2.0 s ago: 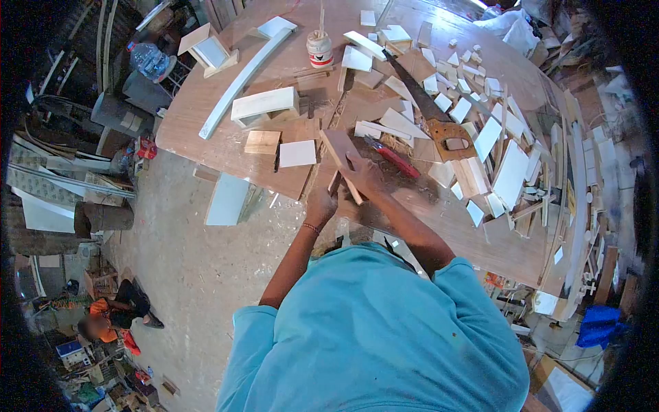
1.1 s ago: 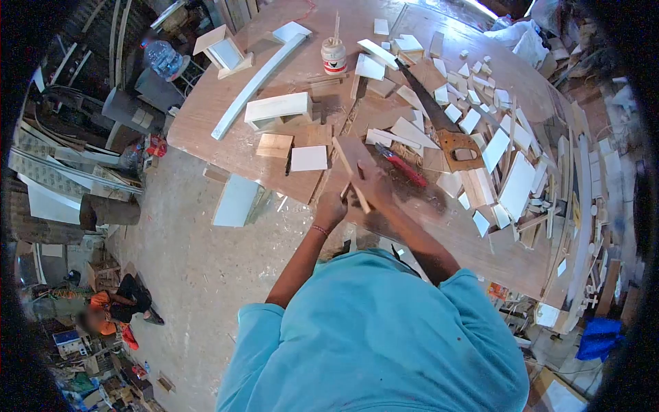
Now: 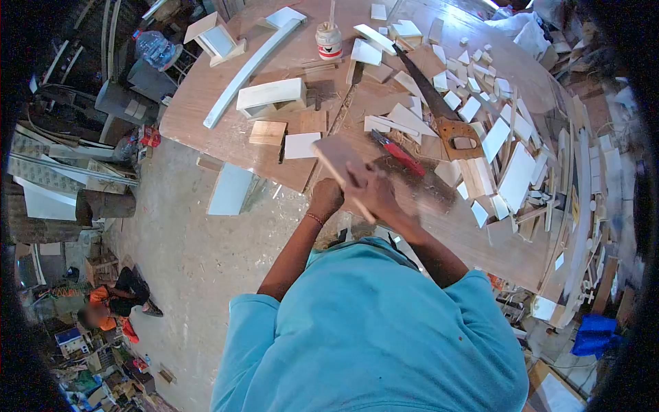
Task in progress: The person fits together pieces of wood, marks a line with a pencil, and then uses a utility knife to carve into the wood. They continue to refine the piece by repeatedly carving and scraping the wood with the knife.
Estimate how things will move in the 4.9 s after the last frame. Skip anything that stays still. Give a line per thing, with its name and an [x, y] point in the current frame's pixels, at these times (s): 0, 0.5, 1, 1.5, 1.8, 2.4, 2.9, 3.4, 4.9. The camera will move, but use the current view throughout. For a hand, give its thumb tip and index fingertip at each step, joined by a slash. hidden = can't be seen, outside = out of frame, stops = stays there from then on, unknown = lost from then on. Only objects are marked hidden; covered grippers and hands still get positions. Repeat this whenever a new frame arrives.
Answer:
long wooden sanding block: [344, 177] [351, 180] [359, 179] [358, 180] [363, 176] [354, 181] [371, 166] [390, 151] [400, 170]
brown plywood panel: hidden hidden [346, 195] [342, 197] [344, 190] [326, 158] [348, 173] [361, 185] [377, 186]
left hand: [345, 190]/[343, 184] [341, 193]/[340, 188] [341, 198]/[340, 189] [343, 203]/[342, 196] [343, 194]/[347, 191] [336, 159]/[338, 159] [357, 177]/[359, 176] [364, 190]/[364, 183] [374, 191]/[379, 181]
right hand: [349, 187]/[354, 164] [352, 190]/[358, 170] [357, 188]/[365, 169] [357, 193]/[364, 173] [367, 179]/[369, 168] [361, 186]/[367, 169] [371, 170]/[376, 154] [396, 155]/[392, 147] [402, 166]/[394, 167]

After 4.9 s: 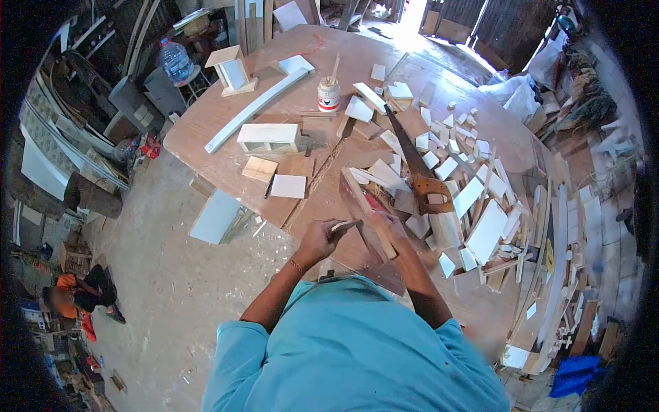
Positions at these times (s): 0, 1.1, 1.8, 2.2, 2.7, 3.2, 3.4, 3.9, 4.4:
long wooden sanding block: [369, 214] [360, 206] [354, 212] [340, 219] [345, 221] [313, 219] [313, 219] hidden hidden
brown plywood panel: [346, 225] [343, 224] [346, 231] [326, 227] [302, 221] [288, 189] [286, 176] [280, 142] [287, 138]
left hand: [343, 229]/[348, 221] [345, 227]/[345, 228] [343, 236]/[343, 229] [339, 235]/[337, 230] [294, 214]/[300, 216] [277, 201]/[286, 180] [237, 165]/[232, 147] [244, 142]/[246, 138] [273, 150]/[274, 147]
right hand: [371, 210]/[365, 212] [359, 210]/[365, 195] [353, 218]/[356, 206] [342, 223]/[350, 203] [335, 229]/[344, 210] [298, 184]/[296, 187] [297, 169]/[297, 169] [289, 133]/[292, 132] [299, 142]/[303, 140]

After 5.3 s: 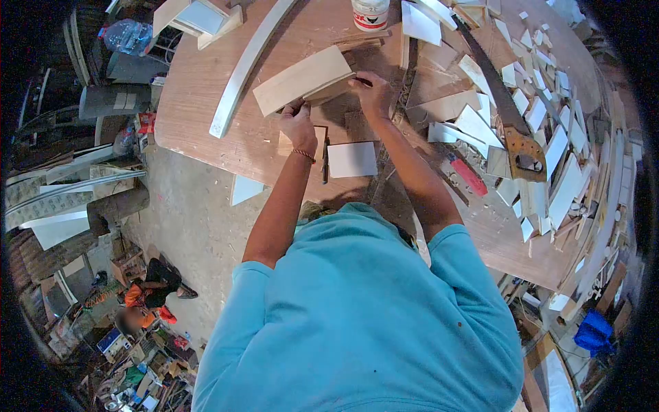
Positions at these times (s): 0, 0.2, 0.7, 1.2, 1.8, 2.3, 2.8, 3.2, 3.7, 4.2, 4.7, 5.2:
brown plywood panel: [329, 89] [328, 89] [329, 87] [329, 87] [329, 87] [329, 87] [331, 85] [353, 108] [387, 148] [406, 188] [415, 195] [421, 195]
left hand: [307, 102]/[304, 98] [305, 99]/[302, 96] [307, 102]/[305, 99] [304, 97]/[303, 96] [305, 98]/[308, 98] [304, 99]/[306, 97] [306, 97]/[307, 96] [322, 115]/[325, 112] [350, 148]/[357, 140] [379, 197]/[390, 190] [406, 221]/[403, 208] [398, 202]/[394, 198]
right hand: [351, 82]/[358, 77] [351, 81]/[356, 77] [352, 79]/[358, 74] [351, 77]/[356, 73] [351, 77]/[355, 72] [349, 78]/[355, 73] [352, 75]/[358, 70] [380, 100]/[382, 95] [421, 158]/[421, 147] [434, 186]/[424, 188] [429, 185]/[428, 175] [448, 193]/[451, 184]

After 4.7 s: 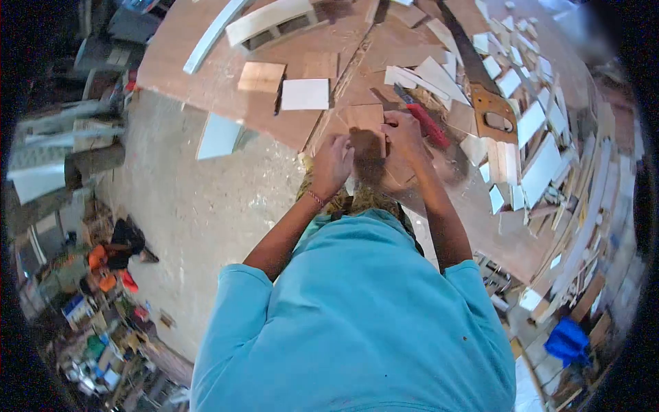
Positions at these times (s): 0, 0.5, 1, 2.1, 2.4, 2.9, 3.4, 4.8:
brown plywood panel: [364, 129] [372, 131] [360, 126] [363, 133] [366, 130] [373, 122] [375, 120] [373, 141]
black pencil: [278, 99] [278, 99] [279, 100] [395, 105] [402, 137] [409, 119] [413, 119] [405, 133]
left hand: [351, 150]/[349, 137] [347, 136]/[344, 134] [284, 113]/[276, 107] [344, 145]/[342, 138] [362, 149]/[361, 149] [361, 147]/[361, 140] [362, 150]/[362, 142] [369, 164]/[369, 162]
right hand: [383, 125]/[383, 115] [402, 132]/[406, 124] [380, 143]/[390, 130] [387, 115]/[386, 115] [399, 137]/[401, 138] [400, 136]/[399, 134] [406, 136]/[405, 137] [397, 142]/[396, 143]

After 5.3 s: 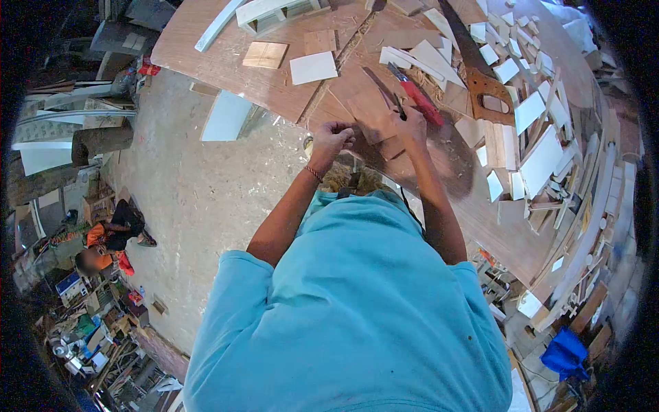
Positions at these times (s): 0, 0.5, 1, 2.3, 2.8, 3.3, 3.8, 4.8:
brown plywood panel: [371, 116] [361, 98] [352, 80] stops
black pencil: [399, 106] [324, 64] [287, 48] [292, 22] stops
light wood square piece: [265, 55] [265, 55] [263, 55] [263, 24] stops
left hand: [351, 130]/[351, 127] [258, 86]/[256, 81] [243, 64]/[245, 54] [243, 34]/[241, 34] stops
right hand: [392, 112]/[395, 112] [320, 73]/[325, 76] [283, 53]/[287, 58] [283, 22]/[286, 16] [286, 22]/[290, 16] [288, 23]/[287, 18] [285, 17]/[286, 20] [288, 23]/[289, 22]

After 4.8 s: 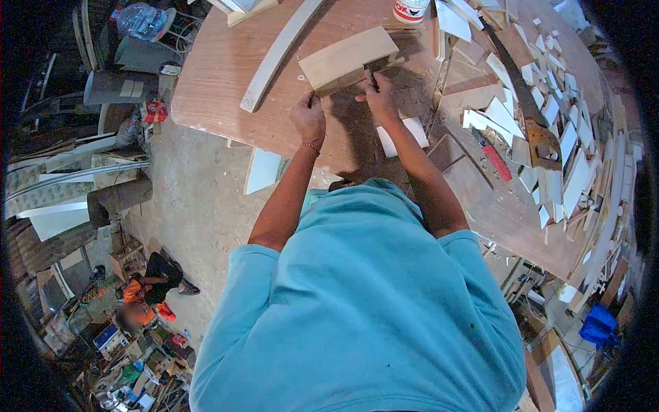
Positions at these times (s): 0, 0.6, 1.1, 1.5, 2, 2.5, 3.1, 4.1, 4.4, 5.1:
brown plywood panel: [446, 152] [446, 152] [446, 152] [446, 152] [446, 152] [446, 152] [446, 152] [462, 159] [461, 176] [393, 150]
black pencil: [371, 78] [371, 78] [371, 78] [371, 77] [371, 78] [371, 77] [379, 85] [487, 164] [480, 186] [422, 130]
light wood square piece: [340, 82] [340, 82] [340, 82] [341, 82] [341, 83] [341, 81] [346, 99] [398, 100] stops
left hand: [316, 95]/[315, 91] [317, 95]/[315, 89] [317, 95]/[316, 89] [317, 95]/[316, 90] [318, 96]/[315, 90] [317, 95]/[314, 89] [319, 103]/[322, 102] [443, 161]/[442, 153] [446, 167]/[444, 160] [378, 161]/[379, 150]
right hand: [365, 81]/[363, 78] [363, 84]/[366, 75] [365, 82]/[362, 77] [364, 84]/[366, 76] [366, 84]/[363, 75] [368, 84]/[366, 74] [371, 89]/[372, 86] [476, 173]/[483, 167] [464, 212]/[482, 183] [411, 137]/[418, 122]

